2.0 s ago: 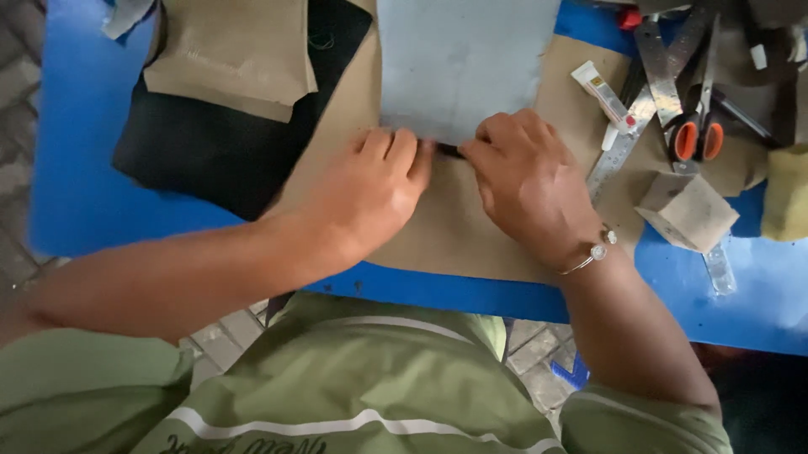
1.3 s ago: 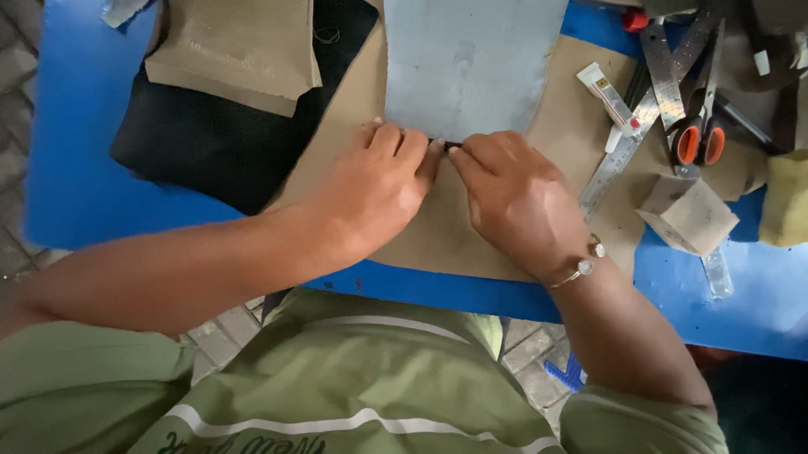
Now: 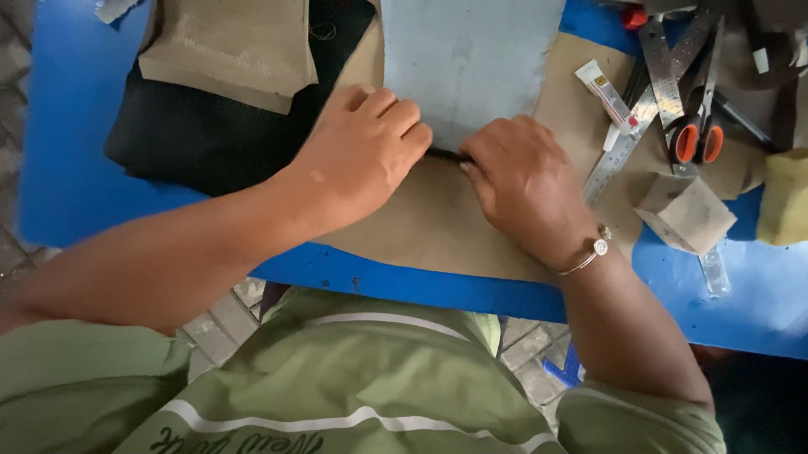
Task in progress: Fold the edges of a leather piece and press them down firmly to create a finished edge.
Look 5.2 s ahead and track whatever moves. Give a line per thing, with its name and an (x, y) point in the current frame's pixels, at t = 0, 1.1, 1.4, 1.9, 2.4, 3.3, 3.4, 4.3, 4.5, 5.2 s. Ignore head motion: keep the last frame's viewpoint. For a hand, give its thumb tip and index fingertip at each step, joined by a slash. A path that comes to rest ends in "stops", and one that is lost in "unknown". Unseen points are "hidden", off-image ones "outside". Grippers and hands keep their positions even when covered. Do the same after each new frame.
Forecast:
grey leather piece with black reverse side: (467, 72) (466, 67) (468, 66) (468, 58) (467, 62) (467, 65) (465, 68) (465, 52) (467, 56) (465, 61)
left hand: (389, 133)/(402, 146) (404, 132)/(412, 135) (417, 137)/(414, 158) (409, 146)/(437, 151) (407, 149)/(436, 148) (446, 175)/(470, 141) (425, 170)/(470, 142) (433, 177)/(449, 144) (400, 142)/(406, 158) (387, 127)/(392, 143)
right hand: (463, 162)/(467, 159) (481, 155)/(463, 153) (485, 154)/(463, 155) (491, 159)/(485, 134) (492, 155)/(500, 156) (496, 170)/(482, 148) (502, 183)/(479, 147) (496, 137)/(482, 122) (472, 156)/(465, 145) (469, 158)/(472, 157)

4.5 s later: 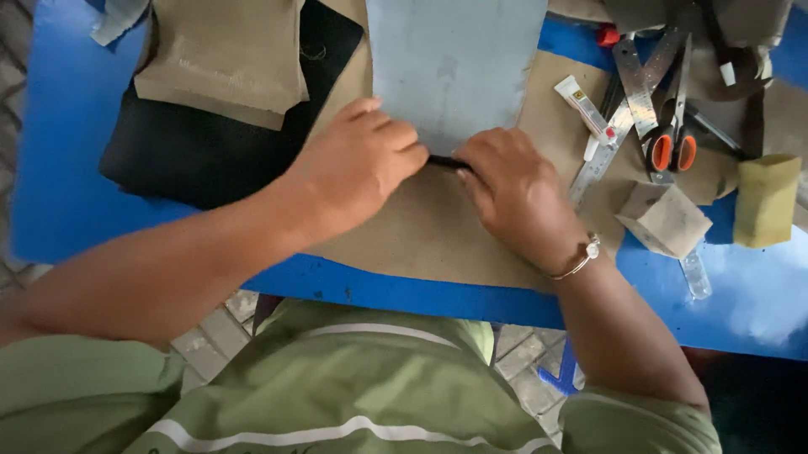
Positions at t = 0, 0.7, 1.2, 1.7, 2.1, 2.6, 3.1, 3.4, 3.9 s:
left hand: (392, 156)/(398, 171) (379, 143)/(384, 157) (394, 159)/(389, 153) (381, 146)/(386, 147) (369, 147)/(382, 153) (399, 160)/(393, 173) (402, 159)/(395, 167) (408, 164)/(393, 178) (401, 158)/(393, 176)
right hand: (461, 169)/(453, 159) (458, 171)/(461, 169) (459, 170)/(463, 170) (469, 166)/(463, 159) (472, 166)/(459, 169) (461, 165)/(465, 170) (460, 172)/(463, 163) (457, 179)/(462, 173) (458, 177)/(454, 169)

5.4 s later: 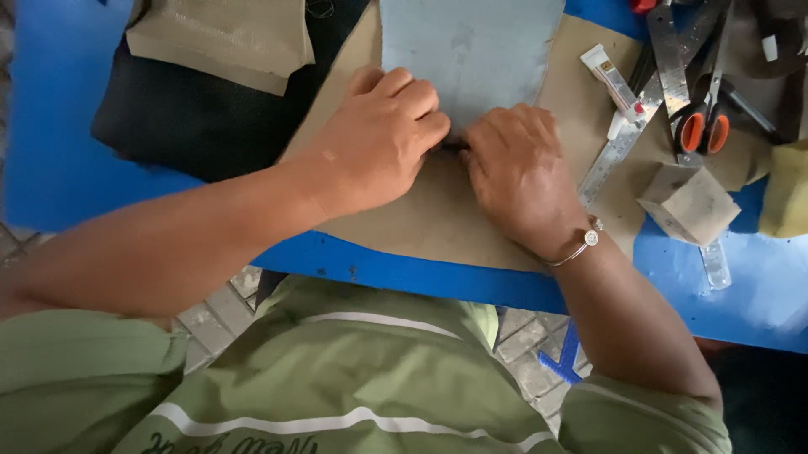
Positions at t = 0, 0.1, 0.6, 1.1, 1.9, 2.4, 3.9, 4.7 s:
left hand: (414, 130)/(415, 143) (416, 132)/(417, 140) (406, 120)/(431, 125) (399, 123)/(419, 135) (420, 137)/(422, 166) (422, 142)/(425, 166) (448, 160)/(447, 164) (467, 175)/(456, 161)
right hand: (470, 147)/(481, 156) (469, 147)/(476, 152) (488, 146)/(480, 147) (481, 141)/(479, 152) (499, 150)/(497, 140) (484, 149)/(491, 148) (499, 152)/(512, 125) (508, 142)/(530, 163)

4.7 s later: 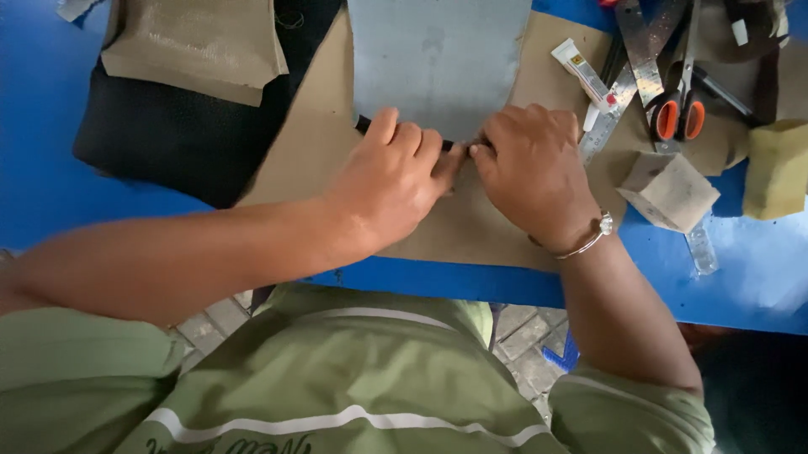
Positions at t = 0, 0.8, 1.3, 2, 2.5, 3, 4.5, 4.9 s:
left hand: (443, 175)/(430, 162) (445, 182)/(442, 157) (450, 189)/(462, 149) (448, 199)/(470, 137) (447, 195)/(460, 149) (439, 190)/(446, 143) (370, 129)/(350, 136) (365, 124)/(368, 118)
right hand: (482, 140)/(505, 160) (478, 152)/(491, 148) (498, 150)/(506, 158) (485, 145)/(499, 154) (487, 148)/(501, 156) (480, 145)/(467, 133) (439, 154)/(446, 149) (440, 156)/(447, 151)

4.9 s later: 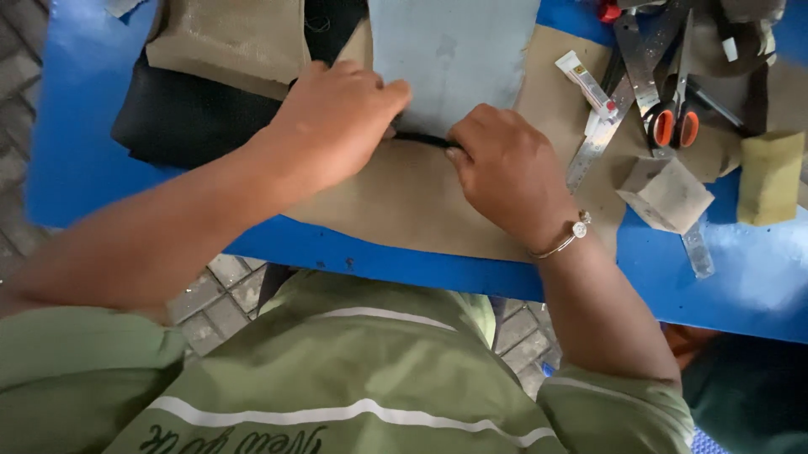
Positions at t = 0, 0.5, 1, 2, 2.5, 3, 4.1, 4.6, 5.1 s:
left hand: (383, 121)/(386, 114) (377, 138)/(387, 143) (356, 127)/(371, 140) (375, 120)/(390, 129) (379, 118)/(387, 130) (364, 110)/(380, 121) (368, 112)/(374, 139) (353, 115)/(365, 140) (368, 125)/(378, 138)
right hand: (452, 152)/(459, 146) (450, 152)/(462, 143) (461, 137)/(462, 137) (477, 126)/(461, 128) (474, 129)/(458, 125) (478, 121)/(462, 123) (463, 142)/(460, 156) (463, 137)/(461, 154) (464, 132)/(450, 136)

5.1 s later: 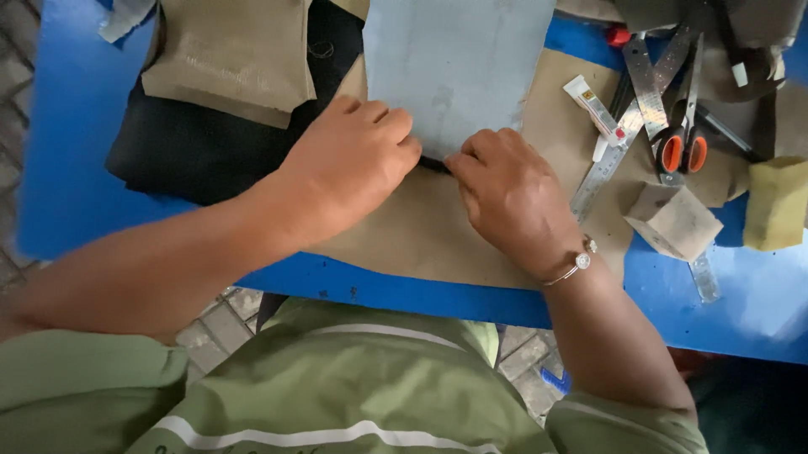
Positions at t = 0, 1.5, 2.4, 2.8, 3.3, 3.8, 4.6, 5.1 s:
grey leather piece with black reverse side: (451, 82) (451, 81) (451, 78) (451, 76) (450, 75) (451, 73) (454, 64) (456, 59)
left hand: (372, 152)/(382, 167) (373, 147)/(379, 166) (376, 144)/(379, 162) (378, 139)/(398, 142) (407, 172)/(424, 164) (419, 153)/(419, 162) (398, 130)/(409, 134) (385, 120)/(410, 116)
right hand: (471, 165)/(456, 168) (464, 171)/(466, 177) (469, 165)/(451, 164) (479, 161)/(457, 162) (461, 150)/(449, 140) (462, 154)/(453, 146) (466, 143)/(459, 121) (489, 135)/(464, 119)

